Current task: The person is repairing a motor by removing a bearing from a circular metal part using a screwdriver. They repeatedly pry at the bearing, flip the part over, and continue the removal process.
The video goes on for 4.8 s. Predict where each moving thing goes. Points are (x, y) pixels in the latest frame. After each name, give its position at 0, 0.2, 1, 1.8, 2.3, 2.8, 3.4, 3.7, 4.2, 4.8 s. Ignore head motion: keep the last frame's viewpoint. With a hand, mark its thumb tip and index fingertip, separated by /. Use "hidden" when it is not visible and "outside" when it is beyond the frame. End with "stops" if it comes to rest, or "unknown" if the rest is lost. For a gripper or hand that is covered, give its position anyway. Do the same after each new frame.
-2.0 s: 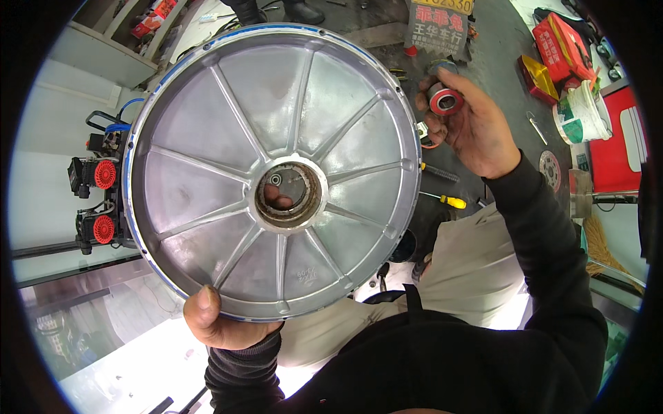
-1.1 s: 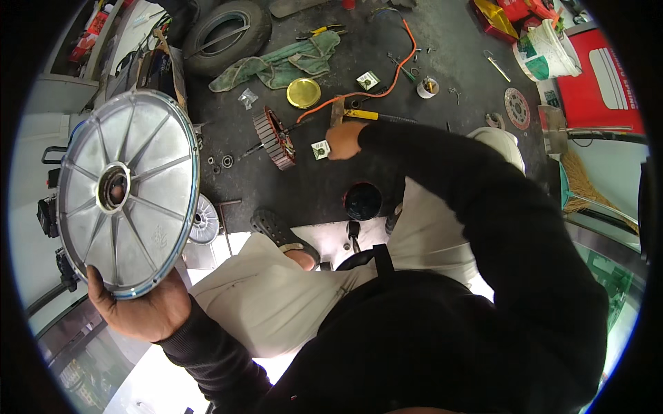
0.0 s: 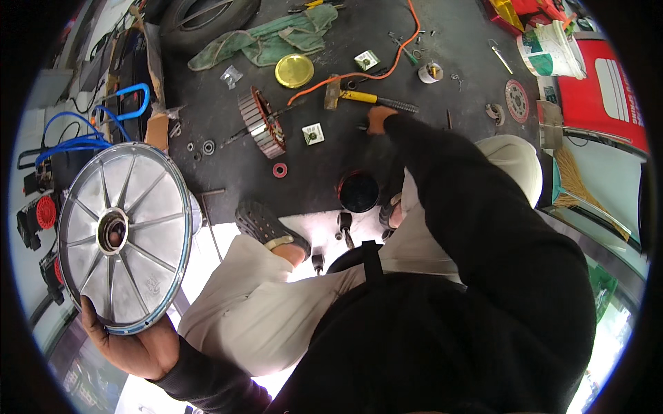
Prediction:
round ribbed metal motor cover: (124, 237) (123, 216) (167, 181) (118, 172) (87, 245) (82, 277) (98, 247) (107, 235) (112, 235) (136, 210)
yellow-handled screwdriver: (377, 128) (377, 136) (399, 140) stops
green-handled flat screwdriver: (405, 51) (405, 51) (404, 51) outside hidden hidden (50, 342) (54, 317) (66, 301) (62, 294)
left hand: (83, 300)/(85, 270) (76, 278)/(84, 246) (105, 237)/(118, 199) (88, 277)/(91, 202) (125, 380)/(97, 272) outside/(147, 288) (134, 381)/(106, 254) (117, 360)/(98, 243) (119, 354)/(102, 249) (90, 341)/(83, 248)
right hand: (372, 129)/(377, 125) (368, 140)/(367, 136) (401, 65)/(403, 60) outside (215, 241)/(114, 242) (251, 287)/(88, 313) (215, 239)/(117, 206) (220, 229)/(128, 184) (212, 222)/(137, 179) (208, 158)/(127, 174)

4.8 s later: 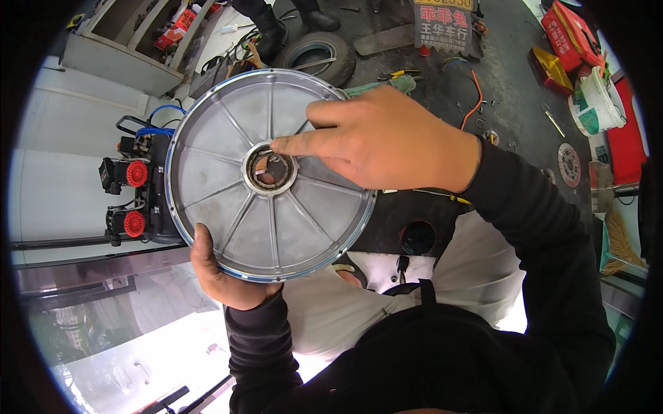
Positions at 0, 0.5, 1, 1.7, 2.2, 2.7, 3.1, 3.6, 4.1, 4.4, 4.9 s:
round ribbed metal motor cover: (270, 174) (269, 175) (273, 175) (273, 175) (273, 180) (281, 186) (290, 193) (317, 216) (338, 249) (353, 264) (336, 254)
green-handled flat screwdriver: (275, 149) (283, 149) (288, 147) (291, 150) (288, 154) (294, 162) (319, 161) (340, 184) (350, 222) (357, 242) (353, 201)
left hand: (191, 229)/(215, 184) (184, 252)/(199, 212) (187, 253)/(203, 210) (187, 247)/(200, 207) (195, 259)/(207, 214) (199, 256)/(204, 225) (194, 254)/(210, 218) (204, 234)/(229, 200) (223, 196)/(266, 176) (251, 177)/(315, 172) (213, 189)/(214, 168)
right hand: (327, 154)/(286, 146) (337, 153)/(306, 144) (344, 162)/(314, 147) (335, 157)/(312, 152) (334, 171)/(330, 158) (331, 166)/(323, 157) (329, 167)/(327, 155) (345, 187)/(358, 172) (353, 222)/(360, 205) (359, 246)/(365, 224) (380, 221)/(385, 204)

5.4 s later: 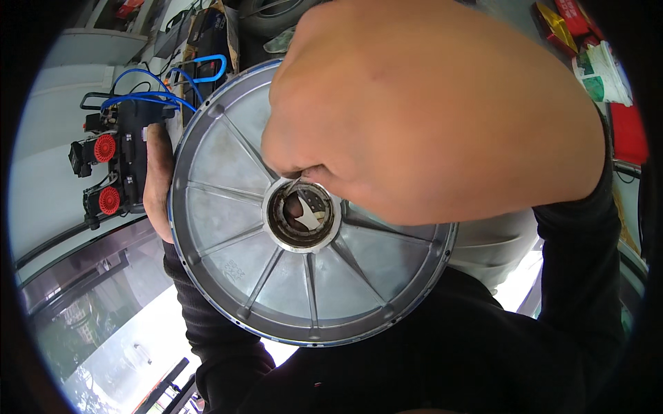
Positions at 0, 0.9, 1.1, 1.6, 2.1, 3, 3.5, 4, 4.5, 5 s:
round ribbed metal motor cover: (311, 205) (296, 144) (217, 94) (217, 86) (203, 88) (161, 152) (171, 149) (173, 148) (194, 141) (252, 140)
green-handled flat screwdriver: (298, 180) (302, 113) (312, 3) outside (281, 13) (191, 130) (198, 118) (182, 117) (199, 112) (238, 121)
left hand: (166, 161)/(159, 134) (159, 180)/(196, 128) (172, 227)/(174, 150) (180, 129)/(214, 84) (192, 148)/(206, 107) (194, 269)/(212, 170) (183, 251)/(198, 163) (193, 285)/(195, 199) (168, 301)/(181, 216) (158, 248)/(184, 199)
right hand: (350, 181)/(348, 164) (292, 116)/(315, 95) (296, 29)/(320, 11) outside (286, 29)/(273, 4) (285, 168)/(208, 129) (277, 149)/(208, 117) (282, 129)/(186, 116) (301, 98)/(206, 110) (310, 98)/(251, 111)

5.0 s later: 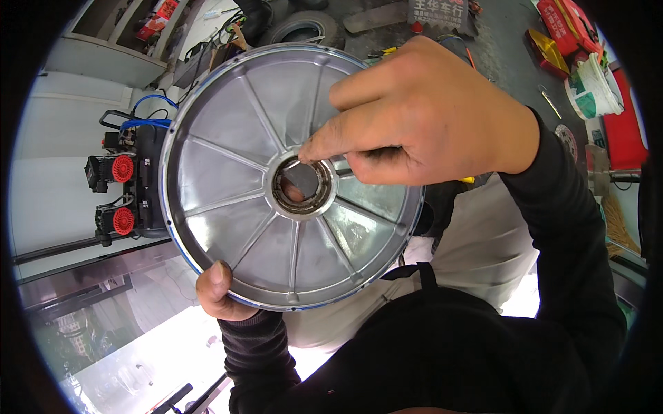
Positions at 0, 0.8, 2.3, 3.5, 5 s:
round ribbed metal motor cover: (293, 178) (319, 191) (347, 236) (265, 160) (312, 194)
green-handled flat screwdriver: (301, 161) (367, 141) (372, 197) (288, 127) (312, 187)
left hand: (198, 268)/(225, 225) (203, 226)/(220, 191) (196, 221)/(254, 177) (195, 270)/(221, 202) (189, 266)/(242, 199)
right hand: (358, 147)/(316, 155) (379, 156)/(370, 147) (362, 213)/(368, 192) (344, 131)/(309, 123) (352, 170)/(327, 171)

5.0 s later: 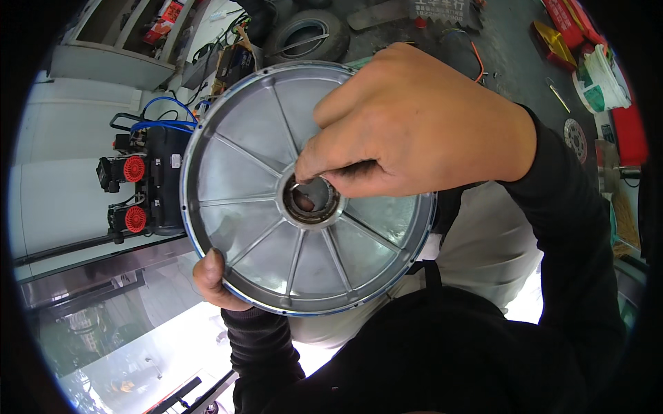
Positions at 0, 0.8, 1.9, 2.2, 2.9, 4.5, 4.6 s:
round ribbed metal motor cover: (308, 189) (335, 214) (300, 184) (292, 178) (276, 178) (267, 171) (268, 171)
green-handled flat screwdriver: (301, 183) (358, 158) (311, 155) (315, 153) (300, 151) hidden hidden
left hand: (192, 258)/(241, 195) (193, 223)/(218, 185) (205, 253)/(185, 214) (209, 257)/(198, 215) (205, 268)/(202, 226) (236, 268)/(240, 208) (241, 267)/(243, 206)
right hand: (340, 166)/(316, 167) (355, 172)/(389, 141) (349, 153)/(335, 149) (356, 154)/(339, 146) (346, 152)/(331, 146) (343, 172)/(342, 159) (345, 174)/(345, 161)

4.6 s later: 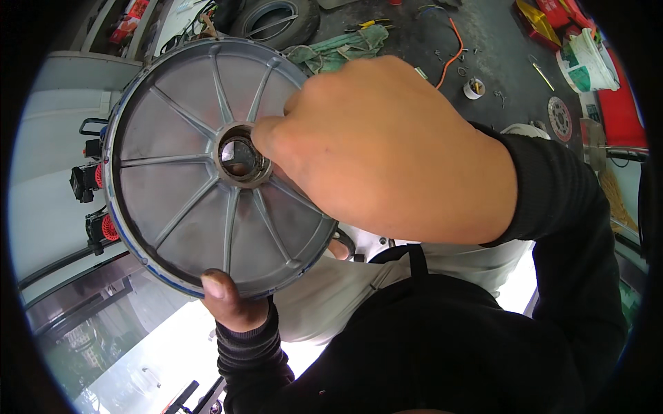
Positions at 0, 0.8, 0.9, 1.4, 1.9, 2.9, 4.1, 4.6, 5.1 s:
round ribbed metal motor cover: (227, 167) (205, 165) (206, 164) (193, 169) (208, 166) (233, 170) (257, 164) (264, 168) (255, 165)
green-handled flat screwdriver: hidden hidden hidden hidden hidden (259, 151) (279, 138) stops
left hand: (206, 280)/(206, 208) (214, 265)/(213, 198) (216, 265)/(216, 197) (237, 269)/(236, 199) (279, 276)/(274, 203) (169, 252)/(187, 200) (183, 202)/(214, 165) (183, 187)/(221, 150) (172, 194)/(211, 151)
right hand: (312, 164)/(311, 149) (323, 167)/(309, 153) (318, 172)/(301, 158) (332, 189)/(312, 169) (312, 158)/(301, 148) (298, 162)/(296, 150) (315, 138)/(301, 130) (308, 133)/(301, 129) (305, 134)/(299, 128)

